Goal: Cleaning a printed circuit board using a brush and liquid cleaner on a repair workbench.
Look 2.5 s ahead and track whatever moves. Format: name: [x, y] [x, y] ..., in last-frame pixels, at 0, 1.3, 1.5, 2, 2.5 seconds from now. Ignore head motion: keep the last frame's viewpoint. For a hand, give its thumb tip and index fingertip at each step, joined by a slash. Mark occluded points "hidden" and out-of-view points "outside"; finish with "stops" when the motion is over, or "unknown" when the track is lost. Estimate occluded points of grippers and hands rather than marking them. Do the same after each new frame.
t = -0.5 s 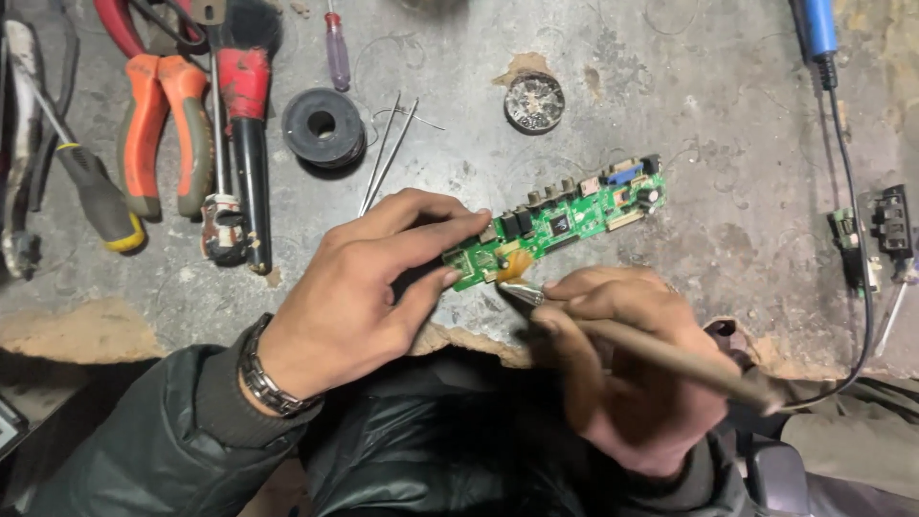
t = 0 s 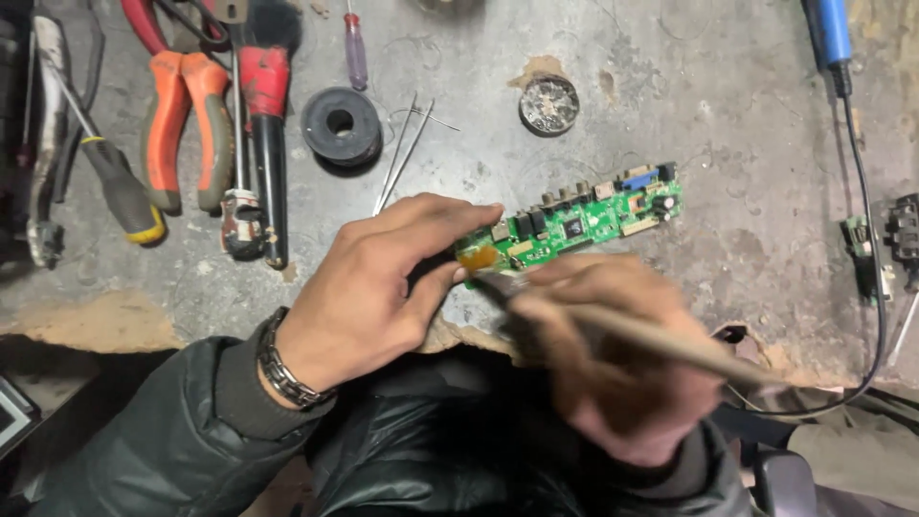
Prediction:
wooden-handled cleaning brush with orange bristles: [632, 332] [599, 307] [605, 290] [605, 360] [635, 306]
right hand: [540, 297]/[555, 295] [521, 271]/[551, 273] [524, 287]/[556, 267] [537, 319]/[555, 326] [527, 305]/[558, 273]

